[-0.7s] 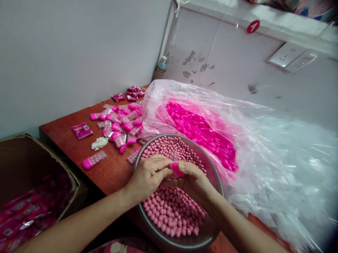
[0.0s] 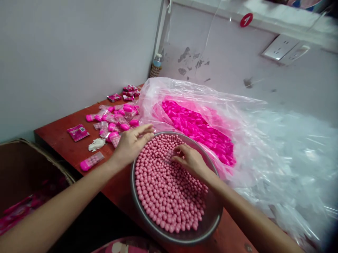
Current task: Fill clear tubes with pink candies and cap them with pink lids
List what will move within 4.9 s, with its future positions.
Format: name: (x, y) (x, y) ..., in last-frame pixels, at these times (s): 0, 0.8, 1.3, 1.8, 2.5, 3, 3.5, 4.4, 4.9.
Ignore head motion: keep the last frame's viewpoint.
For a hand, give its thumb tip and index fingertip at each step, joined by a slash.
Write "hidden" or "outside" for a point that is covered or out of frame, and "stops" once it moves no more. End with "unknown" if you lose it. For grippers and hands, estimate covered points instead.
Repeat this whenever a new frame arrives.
clear tube of pink candies: (171, 155) (180, 161) (184, 171) (176, 159) (175, 156) (175, 154) (168, 156) (170, 160) (168, 168)
pink plastic lid: hidden hidden hidden hidden hidden (187, 144) (179, 171) (180, 168) (176, 167)
left hand: (155, 134)/(154, 124) (179, 164)/(182, 166) (184, 172)/(187, 173) (177, 158)/(177, 155) (176, 157)/(176, 151) (177, 153)/(178, 150) (171, 152)/(173, 150) (172, 164)/(176, 157) (171, 168)/(179, 165)
right hand: (174, 157)/(175, 153) (185, 169)/(183, 157) (187, 179)/(185, 175) (218, 129)/(214, 131) (215, 119)/(215, 125) (189, 140)/(183, 142) (184, 160)/(177, 161) (183, 170)/(179, 167) (182, 172)/(175, 163)

